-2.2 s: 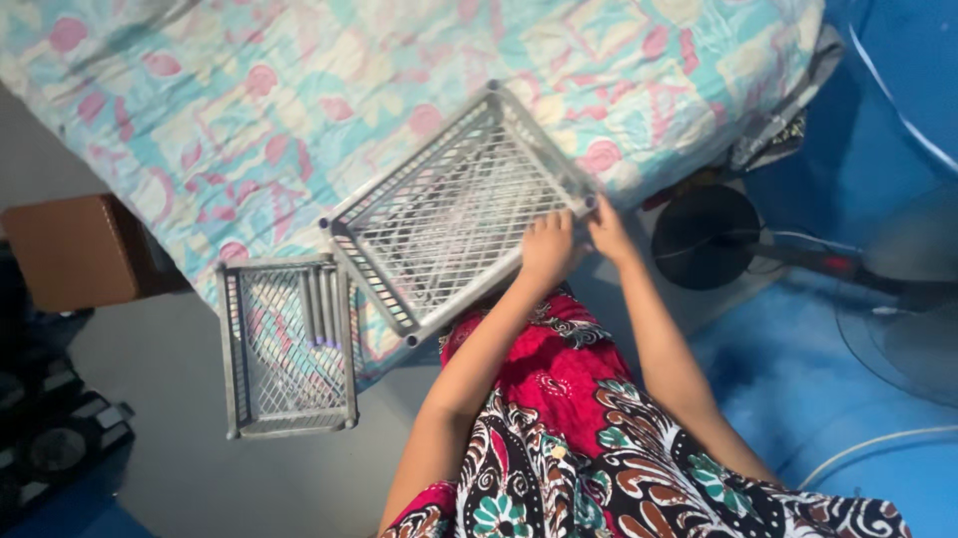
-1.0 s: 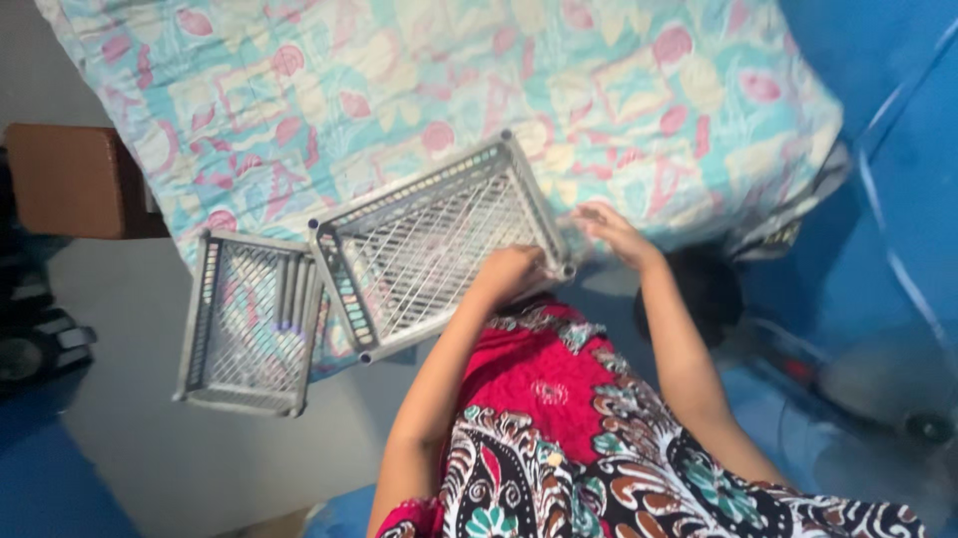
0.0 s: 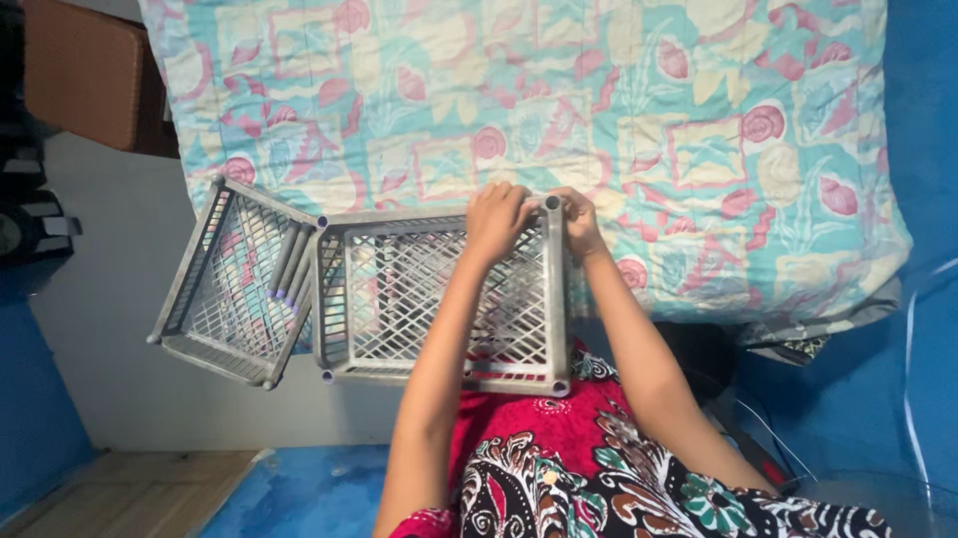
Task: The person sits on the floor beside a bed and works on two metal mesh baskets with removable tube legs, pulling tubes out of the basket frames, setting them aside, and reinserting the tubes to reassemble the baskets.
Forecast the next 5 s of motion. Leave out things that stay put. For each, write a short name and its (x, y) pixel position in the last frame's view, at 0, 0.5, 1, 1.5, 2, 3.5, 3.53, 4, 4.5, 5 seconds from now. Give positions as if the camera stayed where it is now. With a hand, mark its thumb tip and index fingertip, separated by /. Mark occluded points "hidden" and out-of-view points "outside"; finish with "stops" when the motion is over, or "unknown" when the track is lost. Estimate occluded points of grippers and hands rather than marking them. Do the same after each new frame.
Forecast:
gray mesh basket: (440, 296) (428, 307) (481, 276) (504, 263) (508, 248) (503, 244) (504, 241) (474, 200) (276, 256) (245, 284)
left hand: (536, 205)/(525, 198) (507, 213)/(499, 200) (506, 202)/(502, 175) (386, 273)/(370, 264) (404, 275)/(382, 246) (371, 299)/(373, 281) (371, 296)/(374, 279) (347, 292)/(353, 282) (251, 356)/(247, 360) (247, 353)/(233, 365)
right hand: (544, 207)/(542, 191) (521, 215)/(514, 205) (610, 203)/(582, 197) (604, 237)/(615, 196) (613, 207)/(628, 173) (619, 212)/(631, 170) (620, 212)/(632, 170) (605, 172)/(622, 114) (316, 197)/(312, 152) (286, 251)/(252, 189)

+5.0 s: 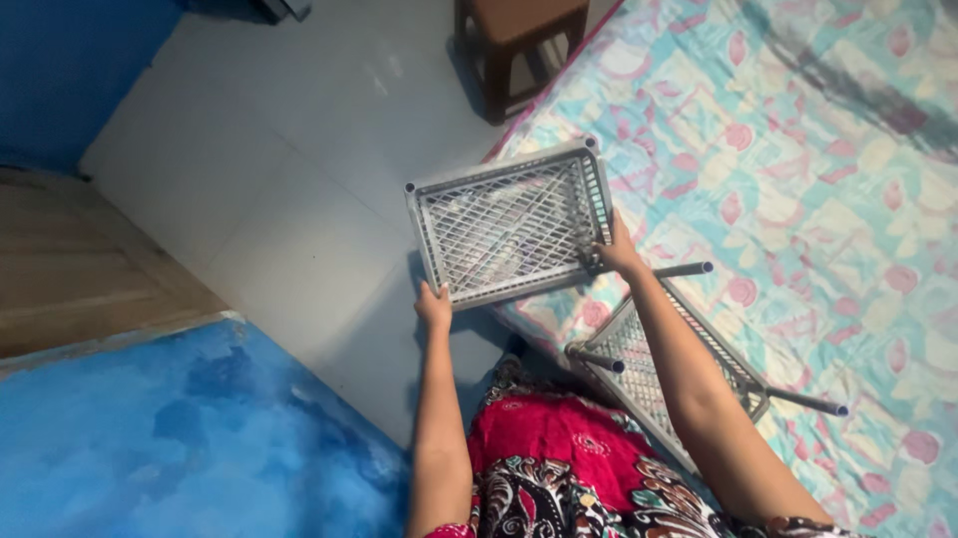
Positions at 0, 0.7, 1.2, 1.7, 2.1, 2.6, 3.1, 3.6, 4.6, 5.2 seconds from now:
gray tube with purple tip: (596, 359) (596, 359) (596, 361) (601, 376) (602, 393) (584, 390) (582, 394) (588, 392) (590, 300) (575, 220)
left hand: (449, 267)/(420, 263) (450, 278)/(438, 288) (472, 273)/(447, 264) (584, 349)/(586, 343) (602, 362)/(600, 353) (583, 356)/(582, 346) (580, 355)/(581, 344) (575, 355)/(581, 347) (584, 305)/(594, 309) (590, 214)/(575, 210)
right hand: (579, 237)/(610, 180) (613, 306)/(616, 285) (590, 364)/(589, 346) (576, 348)/(583, 368) (572, 377)/(581, 390) (561, 365)/(565, 381) (551, 386)/(562, 391) (557, 379)/(569, 387) (570, 360)/(570, 346) (616, 349)/(620, 334)

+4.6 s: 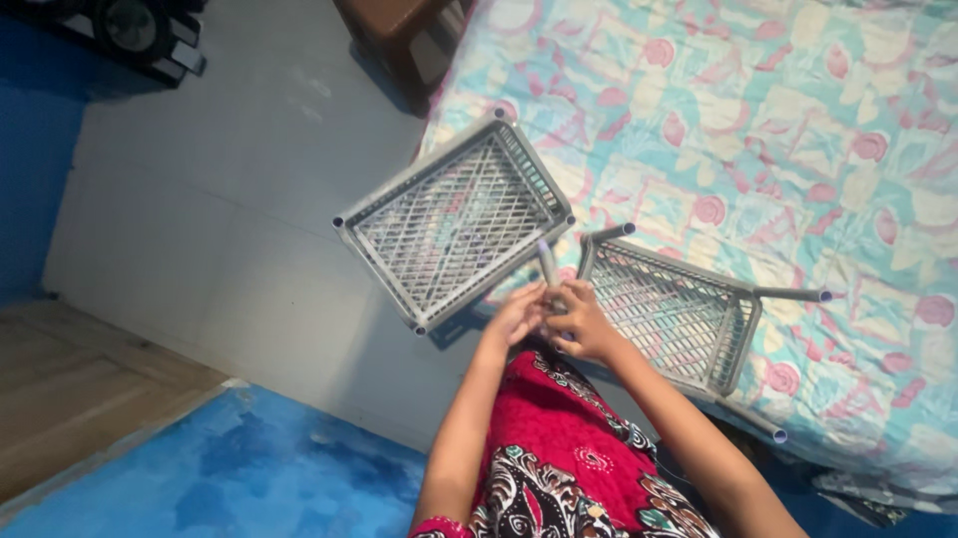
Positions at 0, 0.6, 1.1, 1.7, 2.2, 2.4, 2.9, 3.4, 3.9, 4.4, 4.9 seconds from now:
gray tube with purple tip: (549, 272) (516, 194) (525, 187) stops
gray tube with purple tip: (609, 233) (609, 233) (609, 233) (614, 231) (618, 237) (614, 229) (619, 244) (612, 202) (517, 195) (517, 203) (517, 203)
left hand: (548, 277)/(561, 277) (532, 182)/(517, 182) (540, 207)/(534, 197) (573, 306)/(569, 275) (572, 309)/(570, 274) (574, 308)/(570, 274) (575, 311)/(577, 279) (591, 307)/(577, 275) (547, 313)/(546, 301) (560, 321)/(555, 296) (627, 333)/(646, 293)
right hand: (551, 336)/(547, 322) (596, 310)/(595, 294) (612, 270)/(630, 244) (583, 219)/(591, 225) (593, 217)/(598, 227) (585, 213)/(593, 225) (591, 239)/(603, 250) (596, 226)/(603, 193) (511, 211)/(516, 179) (593, 269)/(602, 256) (735, 329)/(781, 334)

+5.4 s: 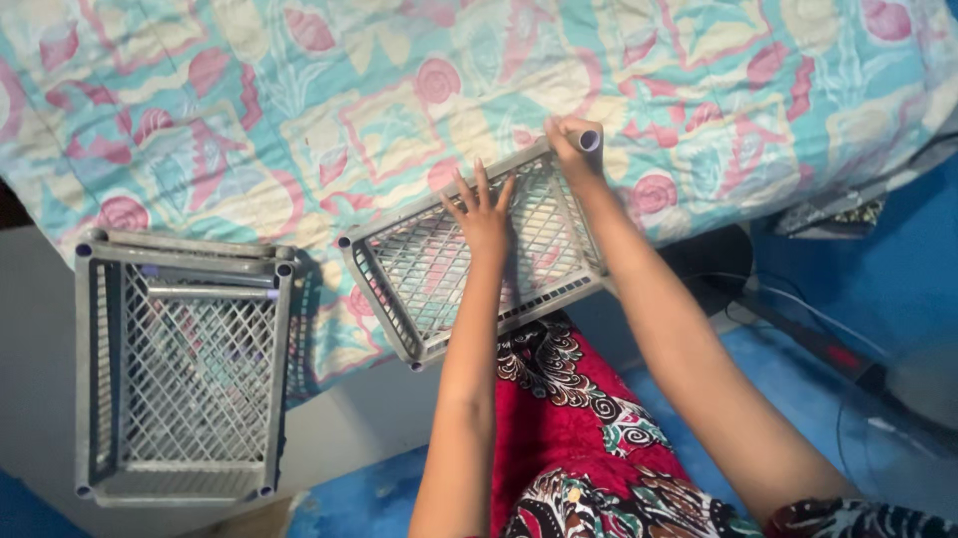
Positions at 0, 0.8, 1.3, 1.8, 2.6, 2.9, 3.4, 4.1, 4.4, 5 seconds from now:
gray tube with purple tip: (578, 139) (592, 170) (492, 245) (221, 309) (203, 300) stops
gray tube with purple tip: (629, 300) (629, 300) (629, 300) (629, 300) (629, 300) (635, 303) (629, 310) (648, 326) (585, 321) (343, 348)
left hand: (498, 206)/(514, 164) (491, 207)/(490, 159) (505, 284)/(497, 270) (273, 288)/(284, 299) (500, 305)/(481, 276) (525, 296)/(521, 263) (511, 285)/(511, 256) (516, 274)/(510, 251) (548, 313)/(536, 292) (424, 335)/(414, 323)
right hand: (529, 105)/(550, 137) (570, 150)/(582, 154) (491, 242)/(489, 221) (418, 299)/(413, 289) (607, 279)/(650, 273) (624, 252)/(615, 265) (589, 290)/(611, 296) (603, 311)/(618, 305) (576, 310)/(574, 280) (388, 335)/(378, 304)

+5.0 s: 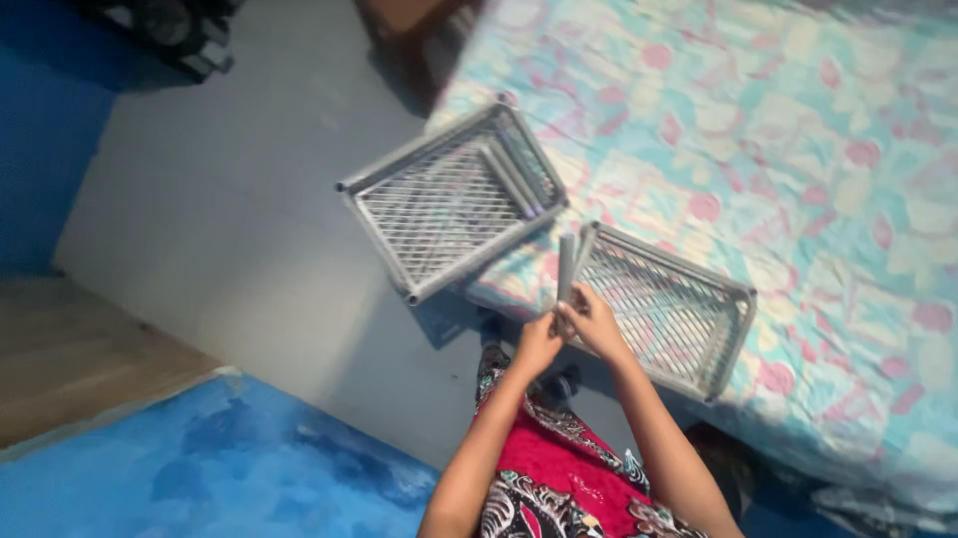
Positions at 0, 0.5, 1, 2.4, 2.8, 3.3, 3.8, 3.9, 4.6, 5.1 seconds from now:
gray mesh basket: (659, 311) (659, 311) (659, 311) (659, 311) (641, 316) (634, 318) (628, 319) (627, 319) (631, 324) (652, 315)
gray tube with purple tip: (566, 278) (480, 182) (487, 181) (764, 354) (828, 322) (804, 303) (788, 305) (789, 305) (789, 302) (783, 296)
left hand: (568, 329)/(565, 318) (468, 270)/(459, 251) (488, 283)/(467, 240) (614, 356)/(621, 304) (635, 364)/(640, 317) (616, 343)/(630, 315) (609, 345)/(625, 320) (609, 344)/(625, 319) (614, 358)/(630, 327) (555, 273)/(549, 250)
right hand: (558, 305)/(566, 284) (485, 204)/(495, 184) (526, 193)/(534, 177) (764, 366)/(762, 365) (815, 319)/(819, 321) (757, 301)/(775, 298) (746, 312)/(758, 303) (748, 309)/(762, 301) (752, 303)/(769, 303) (589, 297)/(599, 280)

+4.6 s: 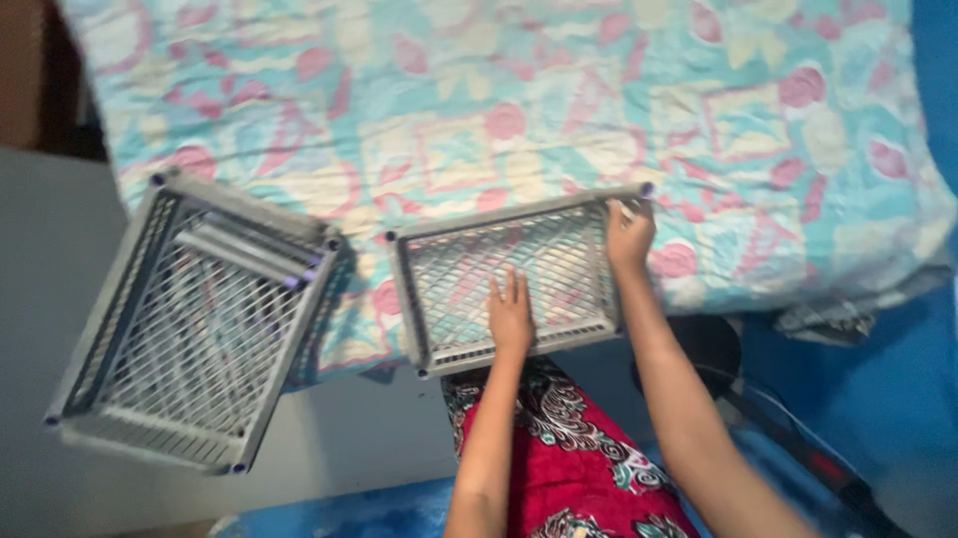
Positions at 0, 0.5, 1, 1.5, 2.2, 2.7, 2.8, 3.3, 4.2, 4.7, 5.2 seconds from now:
gray mesh basket: (509, 284) (510, 279) (510, 279) (510, 279) (539, 275) (537, 272) (534, 271) (531, 268) (516, 272) (516, 272) (499, 266)
gray tube with purple tip: (254, 250) (254, 250) (254, 250) (254, 250) (254, 250) (254, 250) (254, 250) (254, 250) (252, 222) (509, 315) (655, 370)
gray tube with purple tip: (239, 260) (239, 260) (257, 248) (370, 269) (412, 232) (380, 234) (376, 234) (369, 237) (378, 239) stops
left hand: (524, 313)/(520, 273) (395, 292)/(369, 276) (304, 240)/(299, 258) (393, 281)/(377, 262) (457, 304)/(442, 304) (459, 307)/(439, 295) (457, 313)/(438, 291) (442, 310)/(429, 293) (284, 217)/(282, 228) (483, 322)/(483, 300) (518, 332)/(527, 307)
right hand: (607, 193)/(623, 182) (449, 288)/(447, 264) (411, 288)/(408, 272) (407, 280)/(417, 249) (450, 219)/(460, 204) (418, 226)/(409, 210) (411, 225)/(406, 210) (385, 219)/(394, 206) (542, 315)/(544, 298) (531, 332)/(547, 296) (672, 369)/(677, 358)

